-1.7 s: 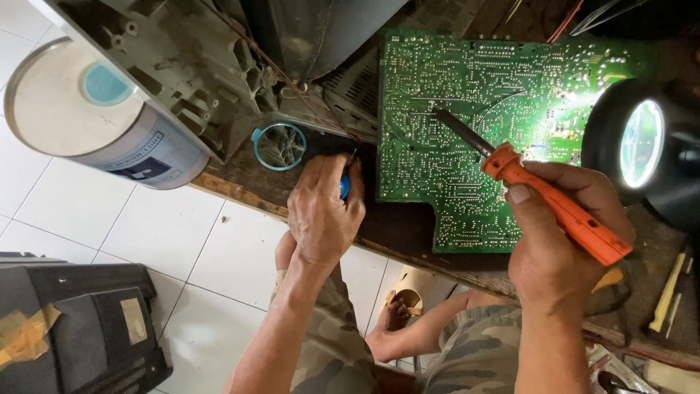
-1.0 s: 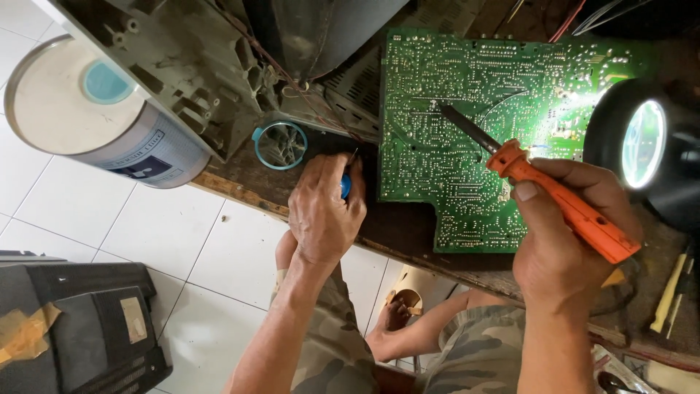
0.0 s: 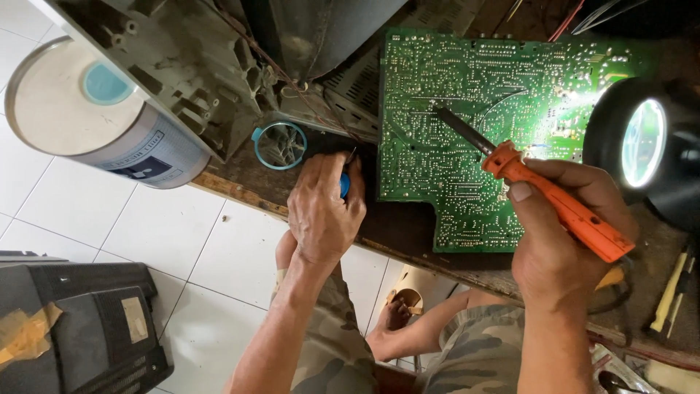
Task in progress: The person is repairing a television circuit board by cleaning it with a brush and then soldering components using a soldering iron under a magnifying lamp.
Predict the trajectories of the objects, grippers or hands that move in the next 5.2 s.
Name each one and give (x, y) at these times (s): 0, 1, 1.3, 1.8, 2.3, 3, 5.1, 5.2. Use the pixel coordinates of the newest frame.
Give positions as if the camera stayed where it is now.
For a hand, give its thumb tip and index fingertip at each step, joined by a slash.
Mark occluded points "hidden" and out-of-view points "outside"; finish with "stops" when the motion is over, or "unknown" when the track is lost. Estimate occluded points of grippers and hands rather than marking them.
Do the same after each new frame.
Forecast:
orange soldering iron: (532, 184) (528, 180) (527, 181) (525, 181) (529, 183) (527, 188) (641, 289) (626, 278)
right hand: (520, 186)/(540, 166) (519, 185)/(536, 164) (518, 183)/(535, 164) (515, 185)/(535, 165) (519, 188)/(537, 166) (518, 191)/(537, 169) (669, 328)/(650, 279) (660, 322)/(637, 265)

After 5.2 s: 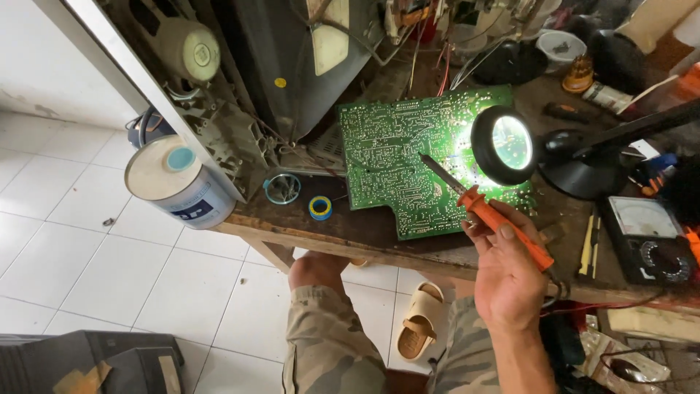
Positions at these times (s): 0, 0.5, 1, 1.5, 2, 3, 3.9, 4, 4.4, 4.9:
orange soldering iron: (488, 214) (437, 228) (404, 257) (416, 234) (451, 179) (435, 189) stops
left hand: outside/(262, 330) (412, 289)/(430, 245) (405, 267)/(410, 242) (417, 254)/(416, 228) (345, 177)/(337, 164) (347, 178)/(343, 192) stops
right hand: (507, 232)/(495, 207) (438, 272)/(451, 229) (407, 262)/(427, 251) (406, 267)/(421, 219) (454, 187)/(460, 179) (430, 192)/(435, 183) stops

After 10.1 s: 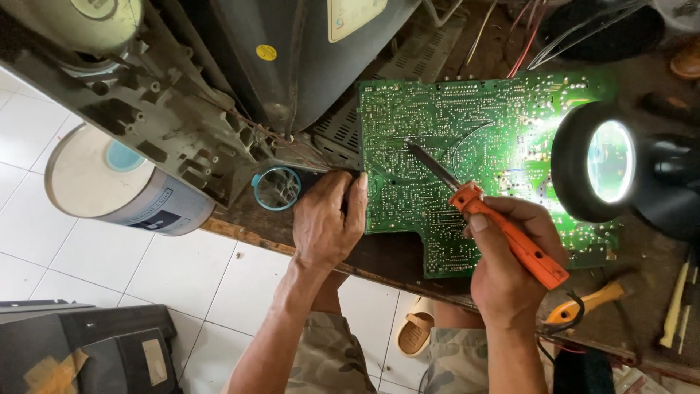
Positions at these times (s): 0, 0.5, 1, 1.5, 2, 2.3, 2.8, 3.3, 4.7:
orange soldering iron: (487, 214) (488, 214) (489, 214) (487, 217) (490, 214) (488, 215) (486, 213) (485, 214) (516, 204)
right hand: (479, 219)/(491, 204) (482, 218)/(492, 204) (483, 220)/(493, 204) (480, 220)/(491, 207) (484, 219)/(493, 205) (484, 220)/(492, 206) (479, 217)/(489, 202) (478, 218)/(488, 204) (515, 203)/(518, 195)

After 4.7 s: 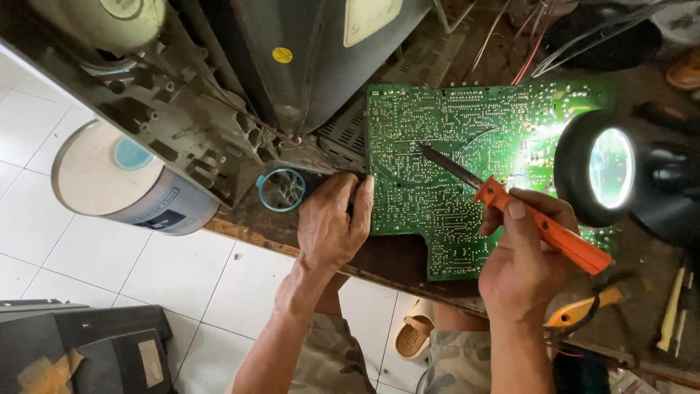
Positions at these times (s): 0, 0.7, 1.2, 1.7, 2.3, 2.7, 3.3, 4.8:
right hand: (516, 207)/(518, 199) (508, 200)/(512, 195) (504, 199)/(509, 191) (504, 199)/(512, 192) (507, 201)/(515, 194) (503, 201)/(512, 192) stops

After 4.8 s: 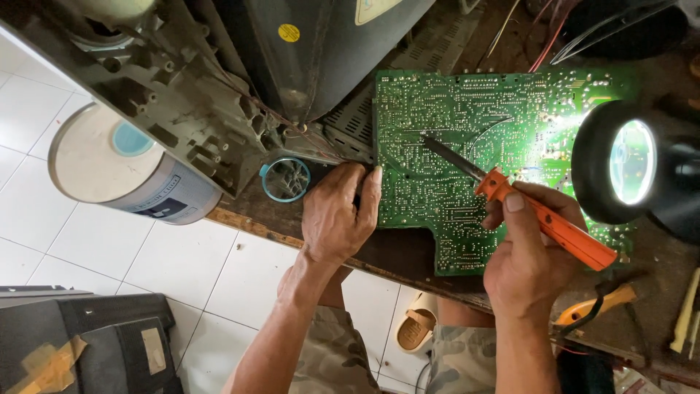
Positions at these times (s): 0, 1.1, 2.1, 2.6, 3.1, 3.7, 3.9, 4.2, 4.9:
orange soldering iron: (517, 201) outside outside outside (686, 320) (553, 282) (566, 232) (533, 216) (522, 205)
yellow and black utility knife: (685, 313) (685, 313) (685, 313) (685, 313) (671, 336) (388, 242) (355, 169) (356, 148) (373, 114)
left hand: (374, 173)/(367, 190) (358, 165)/(361, 182) (316, 324)/(311, 311) (339, 347)/(328, 318) (484, 367)/(506, 342) (401, 228)/(408, 201) (368, 168)/(381, 149) (388, 148)/(380, 136) (408, 135)/(406, 116)
right hand: (515, 201)/(522, 190) outside (687, 372)/outside (667, 344)/outside (667, 393)/(654, 366) (546, 331)/(564, 280) (561, 248)/(568, 223) (531, 222)/(535, 207) (517, 206)/(521, 195)

